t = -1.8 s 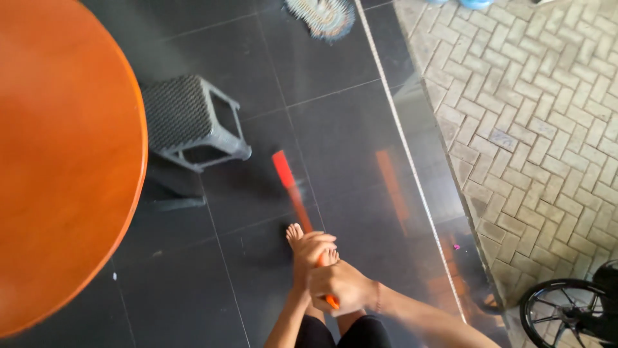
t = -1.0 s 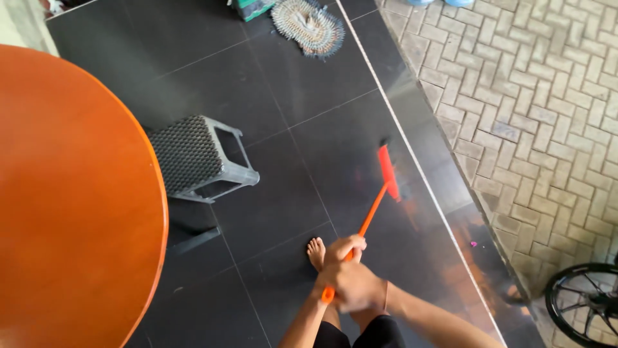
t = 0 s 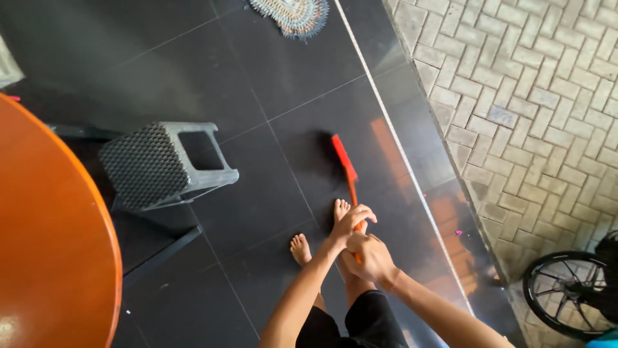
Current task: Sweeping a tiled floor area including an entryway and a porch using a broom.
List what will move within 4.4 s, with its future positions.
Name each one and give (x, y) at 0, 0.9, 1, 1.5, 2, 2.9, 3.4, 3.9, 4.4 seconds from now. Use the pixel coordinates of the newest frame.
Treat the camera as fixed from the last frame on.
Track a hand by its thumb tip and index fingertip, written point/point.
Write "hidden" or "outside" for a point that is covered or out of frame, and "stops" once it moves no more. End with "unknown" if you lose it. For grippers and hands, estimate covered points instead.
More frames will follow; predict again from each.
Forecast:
orange broom with red head and black bristles: (351, 184) (305, 154) (326, 146) (277, 155) (286, 128) (250, 99) (376, 42) (275, 61) (245, 27)
left hand: (365, 224)/(369, 221) (345, 194)/(354, 187) (351, 193)/(362, 187) (295, 201)/(302, 190) (335, 172)/(344, 164) (311, 139)/(314, 131) (366, 95)/(363, 93) (319, 99)/(317, 92) (267, 94)/(267, 87)
right hand: (349, 255)/(354, 256) (347, 210)/(351, 213) (341, 212)/(349, 216) (258, 240)/(261, 236) (324, 192)/(327, 190) (310, 154)/(311, 155) (331, 135)/(323, 127) (291, 110)/(301, 109) (215, 132)/(236, 126)

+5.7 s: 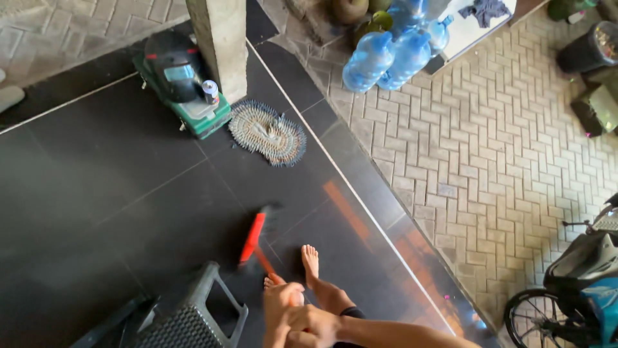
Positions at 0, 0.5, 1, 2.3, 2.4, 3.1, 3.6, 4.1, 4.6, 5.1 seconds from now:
orange broom with red head and black bristles: (259, 252) (206, 201) (226, 212) (76, 174) (64, 188) (43, 139) (101, 195) outside outside outside
left hand: (302, 291)/(300, 289) (273, 253)/(275, 241) (275, 249)/(276, 243) (168, 172)/(163, 168) (168, 184)/(158, 179) (138, 152)/(137, 148) (157, 145)/(140, 136) (110, 121)/(103, 112) outside outside
right hand: (294, 341)/(301, 342) (274, 285)/(274, 283) (280, 277)/(281, 277) (166, 200)/(165, 191) (173, 213)/(169, 206) (120, 178)/(121, 172) (124, 138)/(137, 137) (107, 138)/(100, 130) outside outside

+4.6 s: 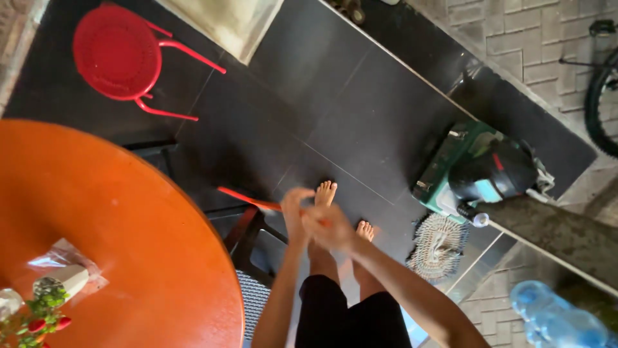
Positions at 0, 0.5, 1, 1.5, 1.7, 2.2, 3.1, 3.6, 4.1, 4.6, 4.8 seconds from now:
orange broom with red head and black bristles: (259, 203) (400, 46) (221, 108) (256, 106) (339, 90) (385, 128) (431, 294) outside outside outside outside
left hand: (317, 206)/(310, 195) (384, 147)/(383, 134) (287, 144)/(298, 129) (319, 145)/(324, 137) (363, 145)/(381, 140) (401, 190)/(417, 188) (401, 334)/(408, 334) outside outside outside outside
right hand: (305, 224)/(317, 228) (336, 155)/(345, 158) (286, 141)/(304, 150) (317, 141)/(321, 153) (359, 158)/(364, 166) (414, 210)/(431, 219) outside outside outside outside outside

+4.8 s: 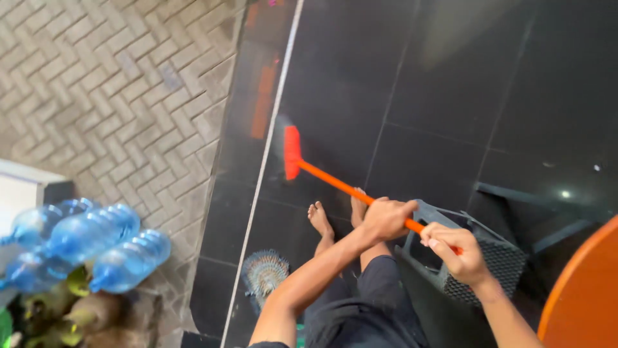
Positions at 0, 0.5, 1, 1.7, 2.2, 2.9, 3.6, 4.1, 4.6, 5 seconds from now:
orange broom with red head and black bristles: (319, 173) (353, 109) (485, 51) outside outside outside outside outside outside outside
left hand: (409, 224)/(409, 210) (389, 153)/(386, 149) (515, 105)/(528, 99) outside outside outside outside outside outside outside
right hand: (432, 243)/(431, 250) (383, 157)/(390, 166) outside/(615, 101) outside outside outside outside outside outside outside

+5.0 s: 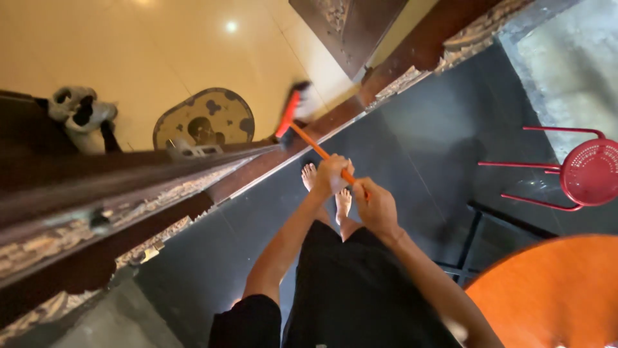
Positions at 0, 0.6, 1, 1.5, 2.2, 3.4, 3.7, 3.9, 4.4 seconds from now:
orange broom with red head and black bristles: (305, 137) (309, 95) (302, 56) (235, 14) outside outside (79, 28) (128, 29) outside
left hand: (356, 173)/(348, 174) (340, 137)/(336, 139) (363, 123)/(357, 127) (298, 66)/(298, 61) (279, 15)/(272, 16) outside outside outside outside
right hand: (357, 185)/(358, 185) (329, 147)/(328, 146) (369, 148)/(368, 161) (312, 98)/(316, 102) (283, 32)/(291, 46) outside outside outside outside

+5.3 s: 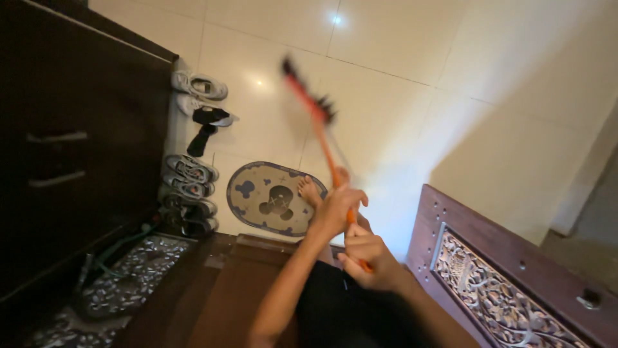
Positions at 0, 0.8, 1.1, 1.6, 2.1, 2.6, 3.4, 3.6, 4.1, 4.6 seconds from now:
orange broom with red head and black bristles: (320, 132) (306, 32) (283, 56) outside outside (425, 197) (423, 263) (419, 278) (521, 122) (572, 200)
left hand: (358, 208)/(361, 206) (341, 104)/(344, 102) (333, 89)/(333, 83) (310, 50)/(323, 47) (353, 67)/(362, 63) (371, 251)/(392, 249) (378, 329)/(391, 338) (378, 304)/(385, 307) (460, 195)/(467, 197) (508, 229)/(516, 235)
right hand: (340, 257)/(361, 264) (327, 134)/(337, 139) (332, 83)/(339, 95) (295, 56)/(299, 65) (321, 70)/(327, 73) (385, 252)/(372, 247) outside/(389, 344) (379, 290)/(379, 283) (492, 220)/(487, 213) (569, 231)/(547, 224)

